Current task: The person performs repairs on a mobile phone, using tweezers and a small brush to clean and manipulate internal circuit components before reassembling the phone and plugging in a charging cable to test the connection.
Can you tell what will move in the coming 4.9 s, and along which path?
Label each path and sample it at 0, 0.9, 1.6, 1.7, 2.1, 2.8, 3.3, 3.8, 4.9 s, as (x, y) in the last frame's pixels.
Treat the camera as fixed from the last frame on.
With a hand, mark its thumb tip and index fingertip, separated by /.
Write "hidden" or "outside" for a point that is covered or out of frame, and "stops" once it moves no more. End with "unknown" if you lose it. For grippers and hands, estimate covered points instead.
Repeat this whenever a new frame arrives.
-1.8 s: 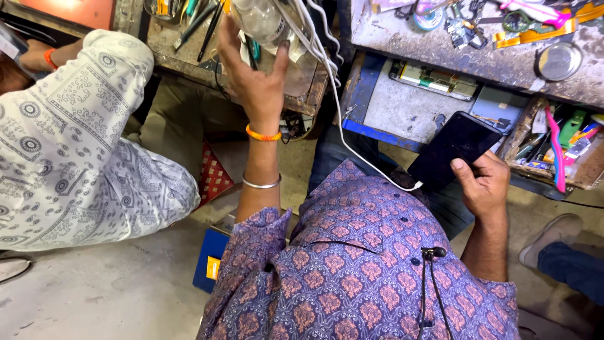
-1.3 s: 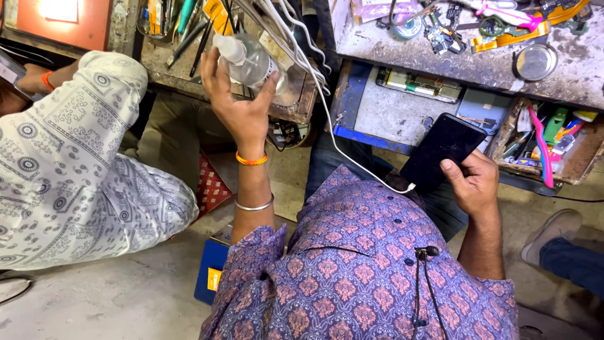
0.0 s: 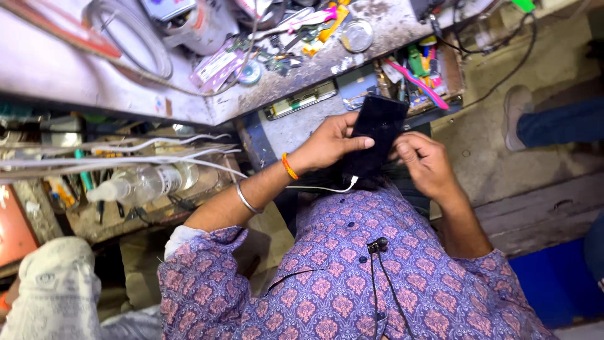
black smartphone: (374, 137) (359, 126) (354, 115) (360, 115) (378, 160) (359, 108) (350, 88) (380, 101) (392, 102)
pink toothbrush: (418, 84) (429, 81) (445, 65) stops
left hand: (369, 144)/(379, 127) (367, 119)/(372, 110) (332, 86)/(387, 95) (340, 89)/(392, 101) (374, 157)/(404, 170) (341, 80)/(396, 95) (332, 78)/(380, 68) (379, 118)/(388, 78) (378, 107)/(380, 82)
right hand: (399, 145)/(394, 148) (447, 94)/(447, 85) (381, 135)/(382, 123) (387, 135)/(389, 125) (432, 100)/(431, 95) (397, 73)/(382, 52) (425, 61)/(421, 46) (396, 126)/(413, 76) (395, 140)/(409, 106)

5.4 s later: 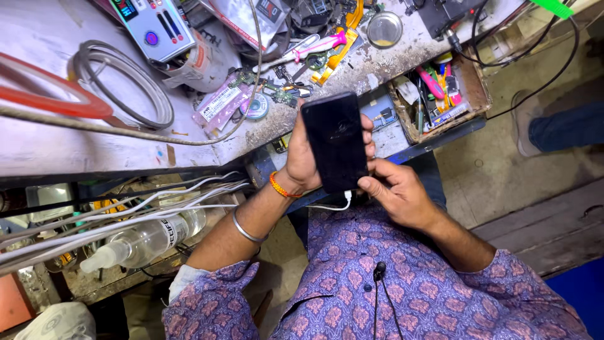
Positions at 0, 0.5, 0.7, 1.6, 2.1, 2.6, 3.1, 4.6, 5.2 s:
black smartphone: (336, 142) (335, 146) (334, 145) (322, 140) (325, 142) (327, 149) (321, 150) (330, 142) (322, 143)
left hand: (294, 99)/(366, 121) (287, 99)/(367, 125) (288, 99)/(367, 127) (283, 90)/(351, 114) (282, 88)/(355, 116) (287, 98)/(360, 127) (279, 95)/(350, 122) (287, 84)/(361, 119) (280, 87)/(349, 112)
right hand: (363, 181)/(357, 177) (357, 183)/(352, 182) (355, 184)/(351, 184) (427, 181)/(432, 136) (455, 151)/(534, 69) (559, 124)/(501, 74) (546, 121)/(489, 74) (473, 197)/(468, 135) (597, 137)/(571, 98)

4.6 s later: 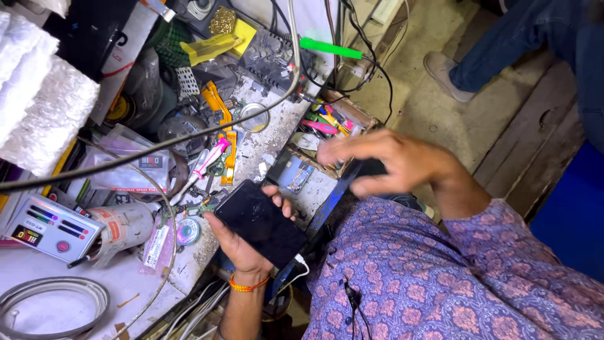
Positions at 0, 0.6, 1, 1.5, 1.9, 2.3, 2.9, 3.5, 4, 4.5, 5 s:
left hand: (201, 216)/(270, 191) (200, 219)/(260, 192) (203, 219)/(266, 192) (196, 214)/(262, 184) (198, 215)/(262, 186) (209, 211)/(270, 184) (215, 216)/(272, 189) (213, 215)/(270, 183) (251, 220)/(270, 187) (261, 236)/(269, 194) (269, 227)/(271, 176)
right hand: (365, 196)/(330, 156) (433, 67)/(391, 60) (489, 61)/(419, 42) (538, 14)/outside unknown

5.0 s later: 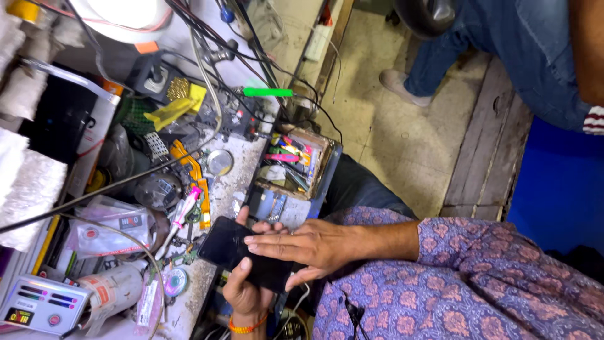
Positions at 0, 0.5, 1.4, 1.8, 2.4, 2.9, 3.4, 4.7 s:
black smartphone: (245, 255) (240, 255) (238, 249) (236, 248) (235, 250) (232, 248) (240, 252) (261, 230)
left hand: (245, 261)/(246, 212) (218, 260)/(240, 213) (216, 253)/(239, 208) (213, 252)/(235, 207) (214, 261)/(236, 209) (229, 260)/(238, 206) (194, 254)/(244, 212) (259, 255)/(243, 227)
right hand: (292, 289)/(256, 246) (377, 103)/(334, 110) (319, 27)/(333, 5) (316, 24)/outside outside/(343, 7) (355, 8)/(356, 7) (354, 62)/(377, 30) (301, 232)/(284, 198)

